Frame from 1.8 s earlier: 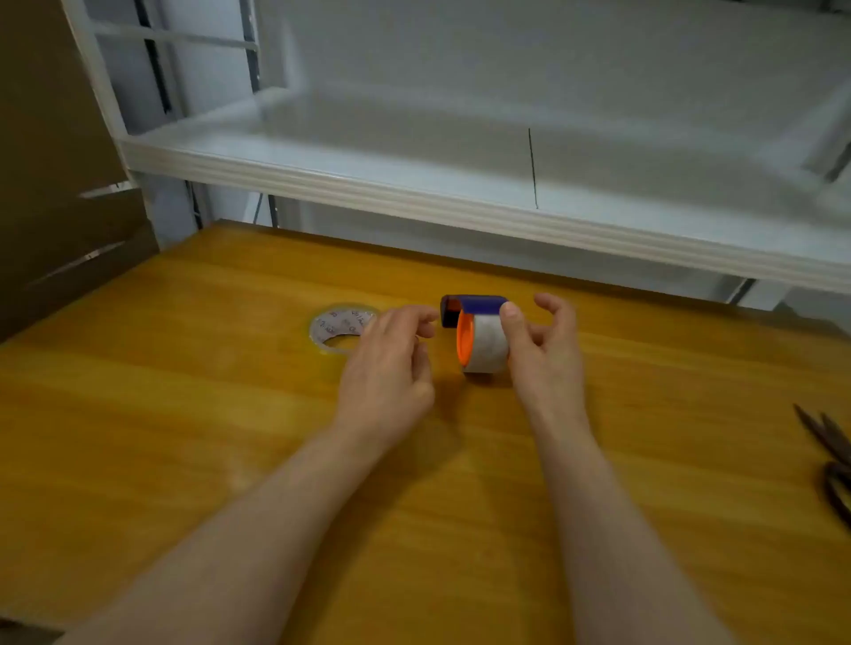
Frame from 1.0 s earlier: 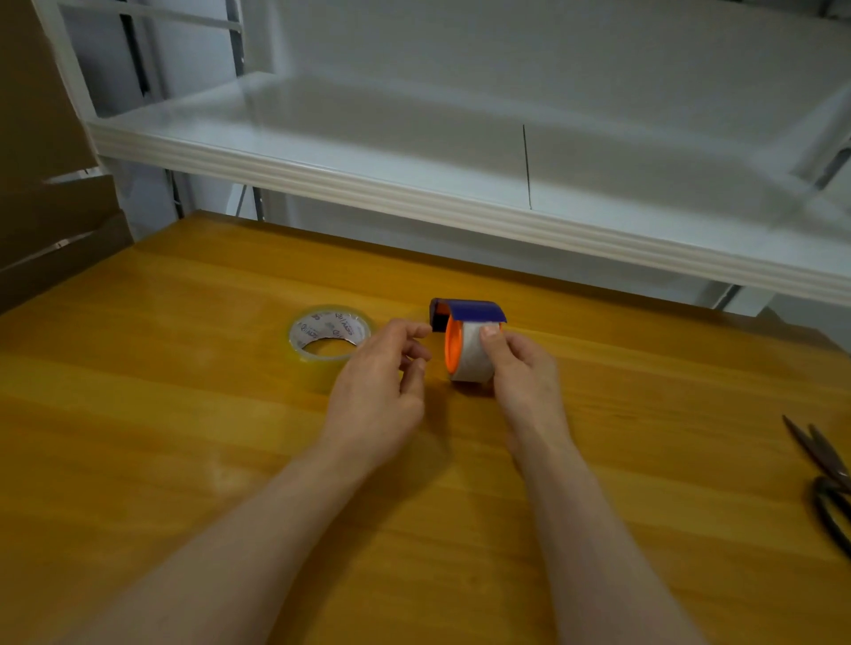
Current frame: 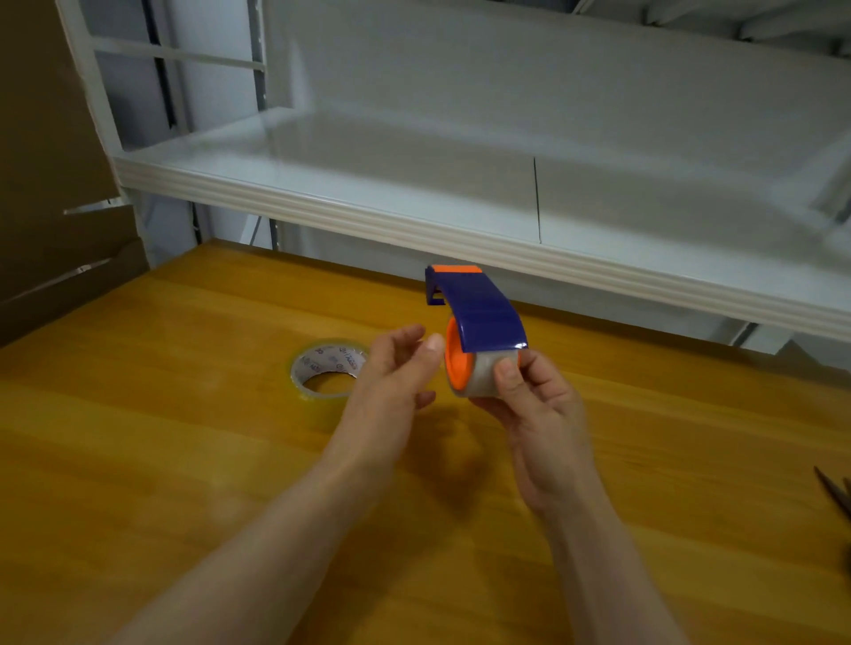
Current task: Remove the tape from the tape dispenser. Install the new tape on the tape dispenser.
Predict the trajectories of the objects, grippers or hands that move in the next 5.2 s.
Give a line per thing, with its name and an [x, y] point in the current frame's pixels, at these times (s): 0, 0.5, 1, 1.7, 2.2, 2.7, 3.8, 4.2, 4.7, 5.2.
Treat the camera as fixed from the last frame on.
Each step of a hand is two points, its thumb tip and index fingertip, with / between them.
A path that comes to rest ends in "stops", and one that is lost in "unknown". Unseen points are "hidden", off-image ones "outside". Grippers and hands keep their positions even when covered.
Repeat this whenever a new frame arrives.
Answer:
blue and orange tape dispenser: [479, 326] [441, 332] [442, 336] [448, 353] [472, 367] [496, 370] [563, 362] [558, 365] [534, 382] [510, 402]
nearly empty whitish tape roll: [484, 364] [457, 375] [453, 386] [434, 391] [458, 407] [476, 406] [455, 361] [437, 354] [410, 342] [410, 342]
left hand: [443, 332]/[427, 323] [451, 352]/[408, 304] [450, 346]/[412, 313] [496, 417]/[434, 313] [497, 446]/[463, 333] [498, 457]/[468, 332] [465, 379]/[460, 309] [430, 352]/[435, 308] [448, 417]/[471, 343] [499, 437]/[460, 347]
right hand: [500, 363]/[484, 351] [462, 376]/[457, 367] [476, 408]/[459, 390] [455, 396]/[490, 318] [481, 391]/[480, 355] [509, 376]/[503, 354] [563, 354]/[587, 333] [553, 356]/[574, 336] [548, 359]/[539, 362] [530, 379]/[519, 394]

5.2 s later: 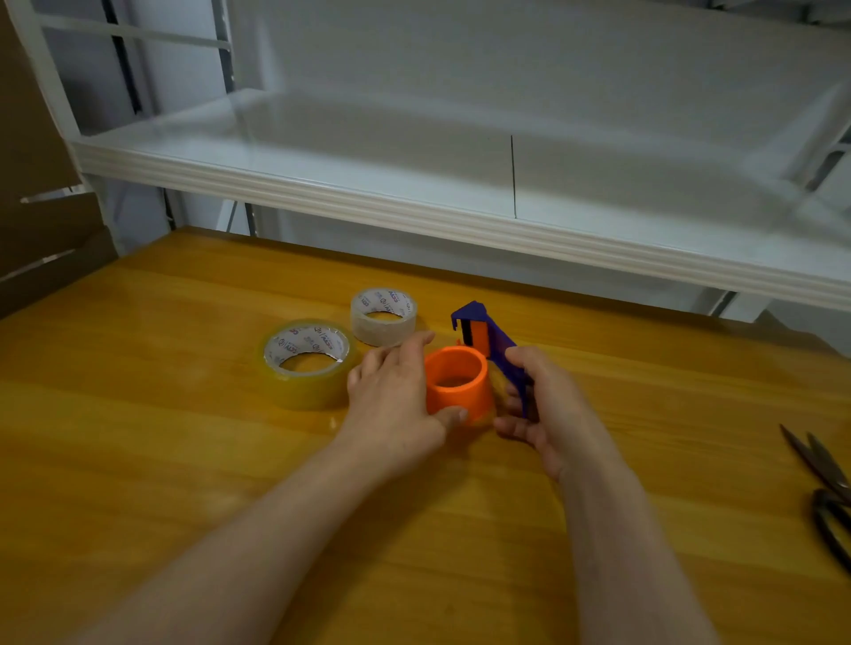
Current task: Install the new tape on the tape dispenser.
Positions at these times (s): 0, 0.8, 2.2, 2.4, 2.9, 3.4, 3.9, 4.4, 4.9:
blue and orange tape dispenser: [479, 368] [432, 404] stops
full yellowish tape roll: [307, 363] [307, 363] [433, 310] [429, 313] [408, 323] [431, 321] [435, 318] [434, 322] [427, 327]
left hand: [473, 408]/[433, 321] [424, 393]/[405, 318] [427, 362]/[423, 328] [389, 304]/[414, 317] [395, 296]/[403, 321] [434, 352]/[437, 323] [440, 354]/[451, 326] [436, 350]/[441, 328] [443, 355]/[443, 319]
right hand: [504, 350]/[494, 365] [513, 335]/[516, 323] [439, 341]/[432, 315] [435, 346]/[426, 320] [426, 351]/[411, 340] [457, 337]/[433, 349] [458, 334]/[446, 354] [456, 327]/[435, 333] [459, 335]/[436, 343]

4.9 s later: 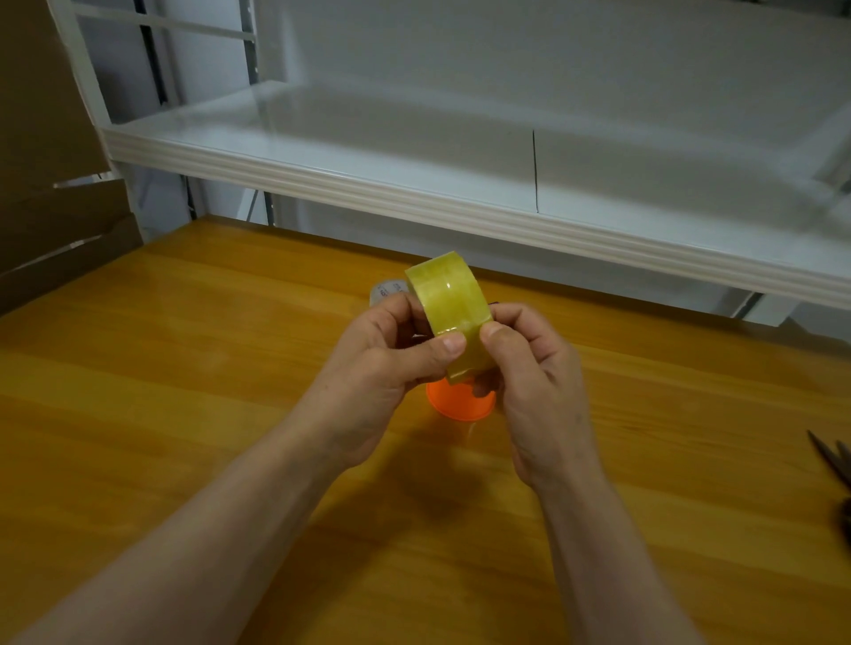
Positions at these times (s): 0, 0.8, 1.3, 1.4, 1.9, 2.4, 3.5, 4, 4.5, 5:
full yellowish tape roll: [452, 315] [433, 343] [469, 307] [471, 305] [467, 327] [467, 318] [466, 320] [451, 310] [443, 320] [447, 328]
left hand: [469, 343]/[467, 309] [429, 335]/[427, 327] [463, 325]/[435, 323] [461, 324]/[429, 298] [463, 318]/[445, 280] [445, 305]/[434, 283] [439, 294]/[428, 261] [428, 289]/[420, 292] [410, 287]/[417, 292] [431, 299]/[437, 299]
right hand: [485, 324]/[461, 332] [498, 316]/[468, 301] [480, 310]/[459, 292] [473, 312]/[457, 291] [484, 308]/[459, 301] [469, 314]/[460, 295] [476, 315]/[465, 299] [448, 333]/[449, 295] [450, 334]/[443, 303] [446, 338]/[443, 307]

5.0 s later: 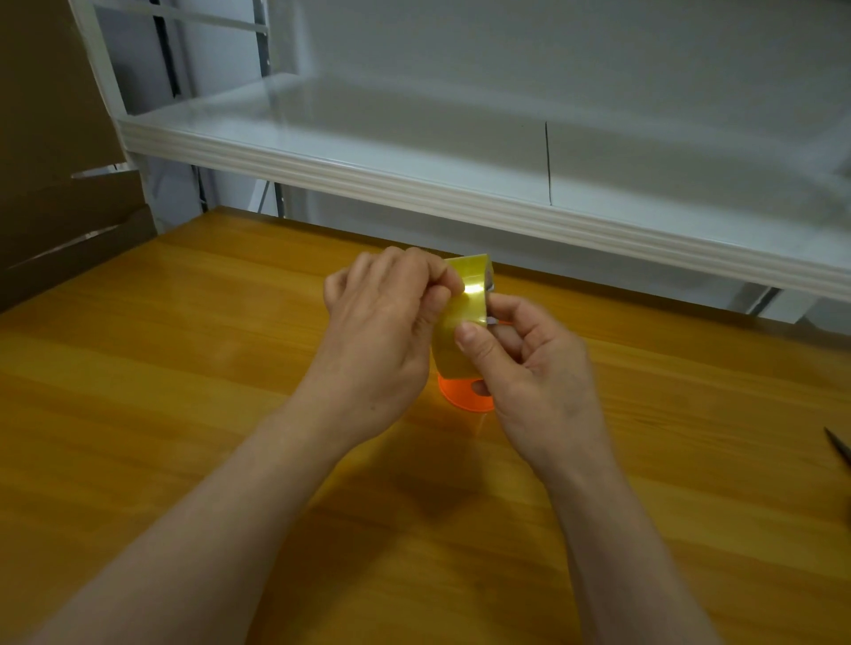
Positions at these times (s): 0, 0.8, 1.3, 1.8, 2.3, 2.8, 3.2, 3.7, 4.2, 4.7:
blue and orange tape dispenser: [468, 390] [468, 390] [468, 390] [468, 390] [468, 390] [468, 390] [468, 390] [468, 390] [495, 369] [502, 376]
full yellowish tape roll: [463, 317] [462, 333] [465, 349] [471, 352] [494, 349] [412, 319] [430, 340] [548, 341] [514, 353] [505, 362]
left hand: [447, 287]/[452, 288] [459, 291]/[465, 291] [440, 317]/[457, 310] [468, 287]/[471, 285] [471, 329]/[463, 285] [411, 280]/[406, 266] [425, 304]/[418, 293] [466, 317]/[449, 312] [464, 376]/[491, 354] [503, 317]/[485, 331]
right hand: [462, 327]/[459, 296] [462, 315]/[468, 304] [455, 325]/[473, 329] [476, 317]/[485, 318] [525, 305]/[527, 297] [552, 283]/[540, 275] [473, 326]/[481, 313] [595, 339]/[584, 326] [565, 349]/[545, 335] [551, 342]/[539, 330]

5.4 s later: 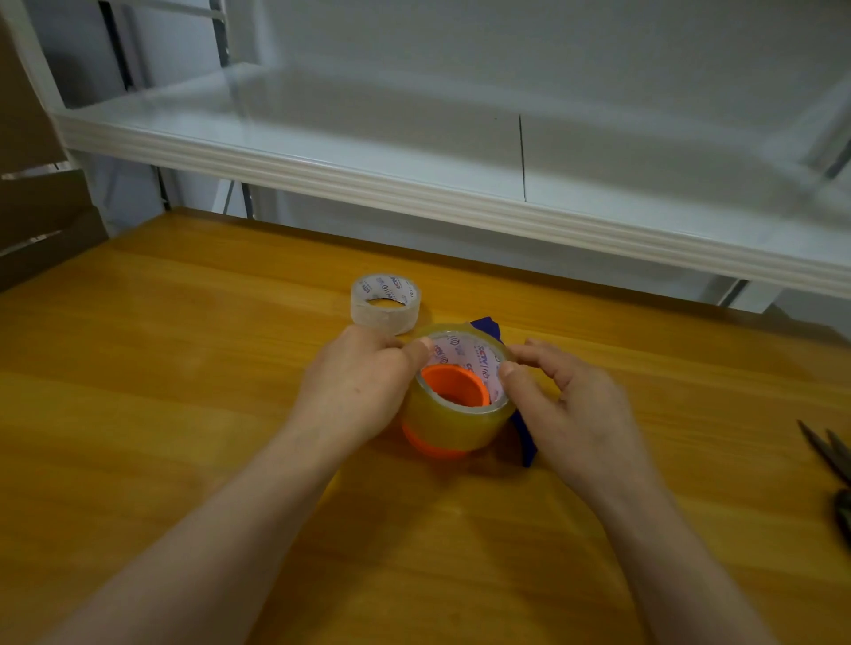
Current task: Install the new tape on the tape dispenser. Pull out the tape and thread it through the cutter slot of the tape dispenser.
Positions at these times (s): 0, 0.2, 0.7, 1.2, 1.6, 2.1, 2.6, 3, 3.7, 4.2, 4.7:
blue and orange tape dispenser: [468, 396] [468, 396] [474, 391] [466, 387] [481, 379] [498, 359] [490, 340] [508, 356] [502, 373] [489, 390] [495, 389]
full yellowish tape roll: [459, 386] [453, 396] [446, 408] [443, 405] [441, 390] [461, 339] [491, 326] [515, 316] [489, 308] [479, 321] [483, 326]
left hand: [434, 337]/[408, 388] [426, 348]/[408, 388] [445, 379]/[402, 372] [403, 386]/[405, 387] [412, 362]/[419, 322] [490, 322]/[453, 263] [472, 383]/[488, 320] [484, 402]/[517, 350] [465, 424]/[505, 387] [439, 427]/[466, 410] [446, 432]/[480, 411]
right hand: [502, 358]/[493, 336] [501, 370]/[488, 355] [506, 365]/[523, 343] [500, 360]/[501, 381] [509, 366]/[484, 366] [509, 370]/[511, 314] [593, 309]/[523, 298] [559, 343]/[545, 320] [565, 353]/[556, 334] [513, 402]/[509, 386] [518, 386]/[519, 391]

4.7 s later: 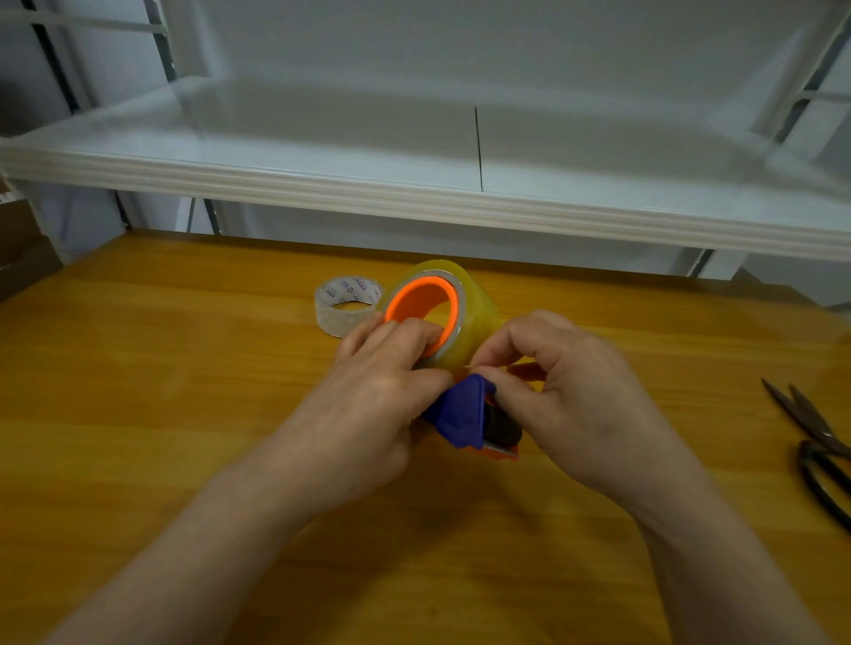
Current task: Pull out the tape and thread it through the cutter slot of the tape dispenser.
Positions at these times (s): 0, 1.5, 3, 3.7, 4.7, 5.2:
blue and orange tape dispenser: [455, 379] [470, 389] [458, 374] [450, 363] [457, 361] [457, 360]
full yellowish tape roll: [439, 318] [455, 341] [442, 335] [439, 318] [447, 318] [459, 321]
left hand: [412, 427]/[442, 402] [468, 446]/[492, 422] [482, 432]/[487, 394] [475, 415]/[479, 380] [467, 418]/[482, 396] [464, 416]/[471, 373]
right hand: [473, 374]/[473, 378] [504, 340]/[516, 336] [528, 312]/[511, 288] [528, 317]/[515, 317] [550, 308]/[541, 299] [550, 316]/[538, 303]

